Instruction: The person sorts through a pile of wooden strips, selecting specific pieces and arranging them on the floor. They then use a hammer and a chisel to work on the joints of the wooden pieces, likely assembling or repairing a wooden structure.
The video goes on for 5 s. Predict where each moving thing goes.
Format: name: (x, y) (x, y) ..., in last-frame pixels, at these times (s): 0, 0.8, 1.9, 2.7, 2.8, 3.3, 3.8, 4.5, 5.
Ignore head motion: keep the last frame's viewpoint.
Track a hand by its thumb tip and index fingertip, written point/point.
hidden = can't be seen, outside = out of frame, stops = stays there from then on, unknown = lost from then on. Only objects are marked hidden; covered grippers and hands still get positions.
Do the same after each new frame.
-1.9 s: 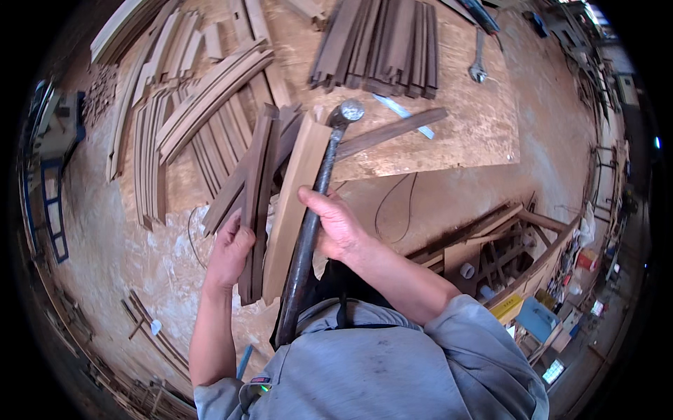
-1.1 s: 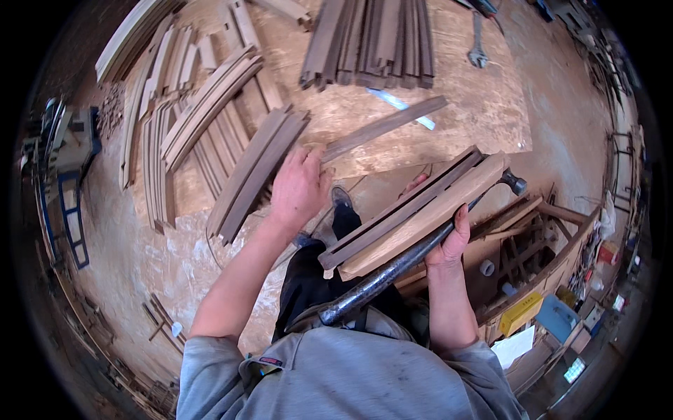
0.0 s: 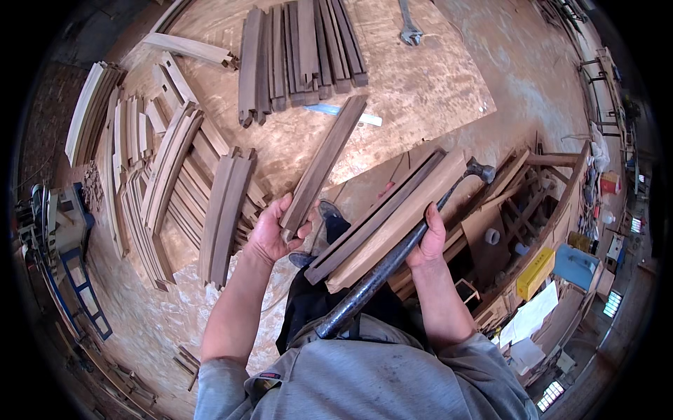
claw hammer: (410, 244) (413, 233) (403, 221) (404, 219) (403, 220) (399, 219) stops
light wooden strip: (397, 220) (405, 208) (390, 197) (390, 197) (389, 197) (387, 192) (384, 192) stops
dark grooved wooden strip: (376, 215) (384, 205) (368, 200) (370, 196) (369, 197) (365, 194) stops
brown wooden strip: (324, 166) (332, 146) stops
light grooved wooden strip: (164, 157) (164, 157) (164, 157) (167, 161) (166, 162) (169, 194) (165, 202) (154, 212) (157, 221)
left hand: (287, 190)/(316, 202) (324, 185)/(310, 168) (307, 177)/(296, 161) (179, 192)/(164, 185) (180, 194)/(166, 185) (157, 209)/(175, 198) (147, 208)/(172, 198) (138, 209)/(159, 192) (141, 208)/(150, 196)
right hand: (435, 203)/(400, 184) (438, 183)/(410, 165) (422, 171)/(390, 155) (422, 170)/(392, 157) (421, 171)/(391, 158) (417, 168)/(388, 156) (413, 167)/(383, 157) stops

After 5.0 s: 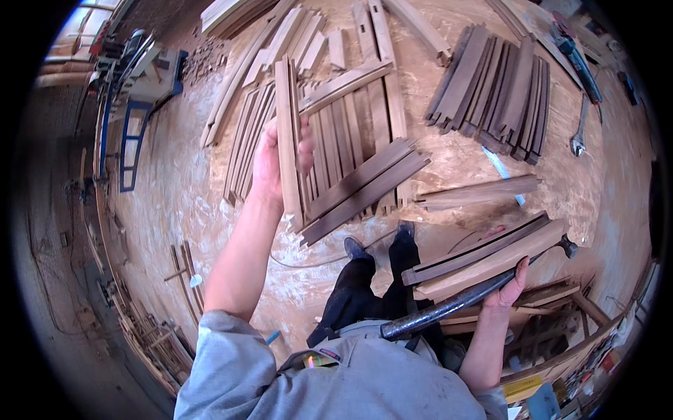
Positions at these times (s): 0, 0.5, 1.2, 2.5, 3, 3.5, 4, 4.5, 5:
light grooved wooden strip: (289, 145) (283, 144) (272, 155) (344, 122) stops
pair of light wooden strips: (336, 89) (336, 89) (336, 89) (336, 89) (332, 92) (331, 94) (329, 92) (338, 95) (352, 109)
left hand: (282, 122)/(303, 119) (272, 126)/(291, 125) (262, 131)/(281, 136) (340, 140)/(330, 119) (305, 117)/(296, 104) (304, 124)/(295, 106) (303, 131)/(294, 114) (306, 132)/(297, 114) (317, 146)/(306, 125)

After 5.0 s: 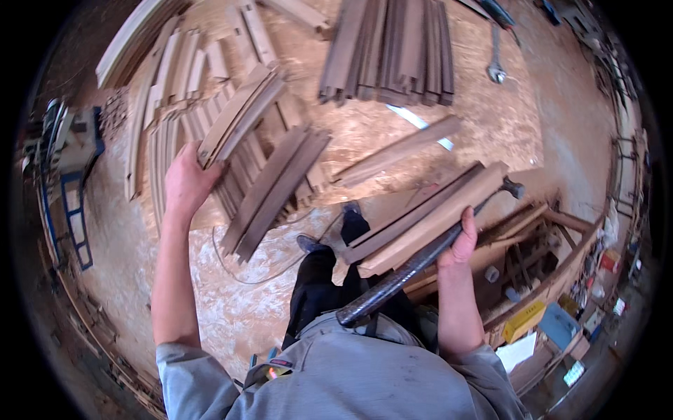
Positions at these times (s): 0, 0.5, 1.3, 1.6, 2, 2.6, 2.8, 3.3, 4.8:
claw hammer: (436, 248) (437, 253) (441, 257) (436, 256) (440, 255) (437, 241) (427, 229) (422, 228) (409, 228)
light wooden strip: (435, 220) (435, 227) (439, 233) (434, 230) (436, 232) (435, 210) (422, 197) (414, 198) (400, 198)
dark grooved wooden strip: (414, 214) (417, 217) (422, 222) (414, 224) (417, 225) (413, 204) (398, 196) (391, 197) (377, 197)
brown wooden strip: (397, 151) (397, 151) (309, 149) (240, 155) (229, 118) stops
pair of light wooden strips: (239, 115) (396, 150) (263, 169) (192, 181) (214, 133) (199, 158) (227, 184) (276, 206) (223, 156)
left hand: (220, 163)/(204, 147) (357, 189)/(345, 169) (263, 217)/(296, 199) (216, 219)/(227, 196) (195, 176)/(187, 149) (208, 212)/(188, 188) (235, 229)/(215, 214) (277, 221)/(257, 209) (245, 219)/(229, 192)
right hand: (470, 206)/(450, 190) (469, 215)/(447, 196) (477, 219)/(455, 201) (467, 216)/(448, 196) (471, 218)/(449, 198) (472, 188)/(448, 167) (456, 174)/(429, 156) (447, 175)/(422, 156) (431, 178)/(399, 160)

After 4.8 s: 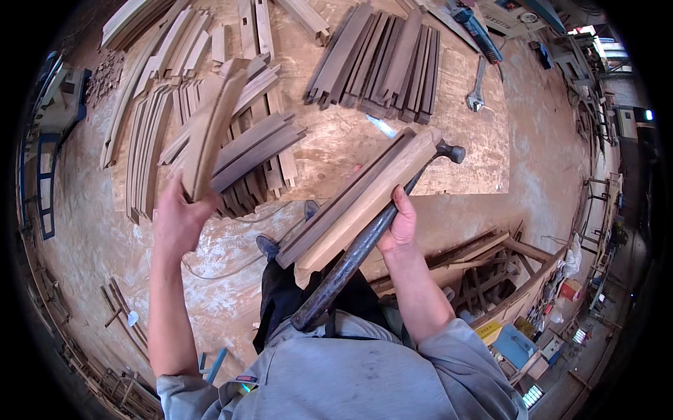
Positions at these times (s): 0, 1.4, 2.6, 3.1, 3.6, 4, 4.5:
claw hammer: (373, 231) (281, 209) (158, 291) (155, 332) (157, 326) (257, 194) (231, 119)
light wooden strip: (368, 202) (237, 203) (137, 301) (138, 336) (138, 325) (135, 309) (127, 316)
dark grooved wooden strip: (346, 198) (221, 214) (138, 305) (131, 335) (123, 321) (160, 323) (153, 325)
pair of light wooden strips: (211, 131) (181, 262) (148, 373) (134, 353) (124, 325) (115, 318) (106, 329)
left hand: (218, 200)/(206, 171) (205, 289)/(201, 258) (146, 379)/(152, 365) (150, 367)/(145, 353) (156, 349)/(150, 332) (149, 337)/(145, 314) (144, 347)/(142, 319)
right hand: (400, 186)/(371, 167) (225, 166)/(215, 170) (110, 288)/(112, 287) (125, 333)/(128, 321) (131, 324)/(130, 309) (212, 189)/(230, 176) (189, 108)/(204, 113)

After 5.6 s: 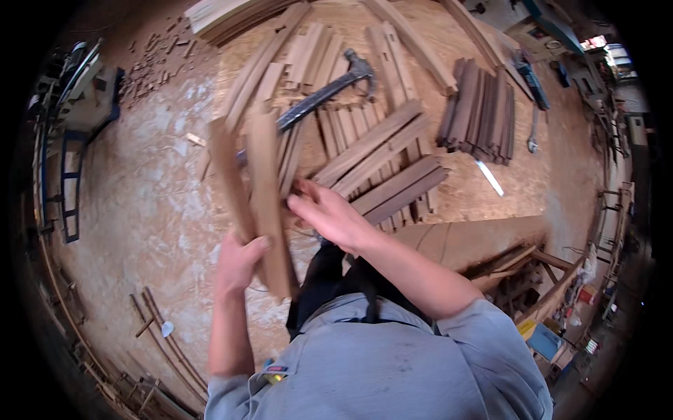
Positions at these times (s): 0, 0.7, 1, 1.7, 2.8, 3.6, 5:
light wooden strip: (269, 199) (266, 210) (268, 223) (307, 250) (291, 270) (221, 280) (307, 241)
dark grooved wooden strip: hidden (282, 245) (286, 254) (337, 277) hidden (217, 290) (292, 252)
pair of light wooden strips: (232, 189) (235, 196) (234, 208) (284, 242) (256, 261) (192, 304) (251, 262)
dark flat wooden strip: (405, 195) (394, 202) (393, 201) (403, 204) hidden hidden (292, 273)
left hand: (266, 240)/(265, 222) (265, 243)/(262, 224) (272, 259)/(268, 237) (327, 288)/(317, 253) (283, 288)/(262, 273) (189, 313)/(199, 303) (278, 275)/(262, 264)
right hand: (289, 196)/(290, 187) (409, 198)/(404, 205) (413, 190)/(408, 198) (418, 187)/(413, 187) (278, 253)/(267, 247) (204, 264)/(203, 264) (314, 220)/(275, 224)

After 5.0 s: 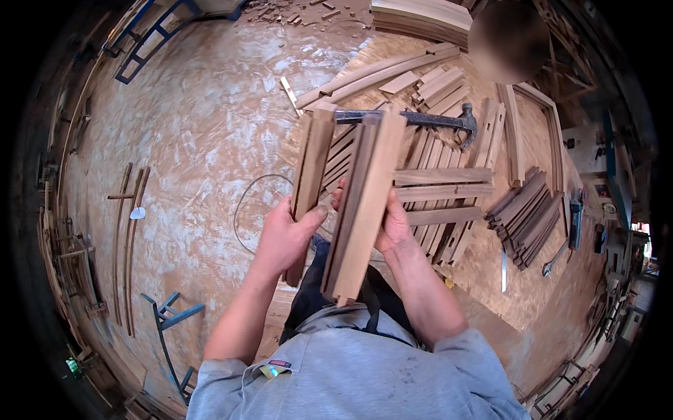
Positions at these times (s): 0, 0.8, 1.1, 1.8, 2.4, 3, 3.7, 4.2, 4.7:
light wooden strip: (371, 205) (313, 195) (286, 202) (266, 240) (207, 226) (146, 263) (100, 260) (151, 321) (155, 324)
dark grooved wooden strip: (352, 205) (330, 209) (311, 215) (298, 221) (229, 210) (144, 252) (97, 255) (150, 317) (153, 320)
pair of light wooden strips: (309, 189) (295, 192) (273, 201) (248, 247) (201, 239) (147, 271) (102, 266) (152, 325) (155, 328)
dark flat wooden strip: (339, 220) (425, 249) (437, 234) (434, 236) (434, 236) hidden hidden hidden hidden
left hand: (326, 214)/(313, 199) (295, 222)/(326, 204) (268, 223)/(314, 204) (259, 251)/(272, 226) (210, 235)/(211, 223) (139, 266)/(146, 255) (102, 257)/(106, 278) (155, 316)/(155, 331) (156, 321)/(159, 338)
right hand: (395, 190)/(351, 176) (459, 226)/(441, 227) (469, 236)/(454, 238) (318, 253)/(306, 250) (239, 238)/(240, 231) (160, 273)/(159, 259) (115, 267)/(115, 260) (116, 246)/(118, 237) (101, 236)/(103, 228)

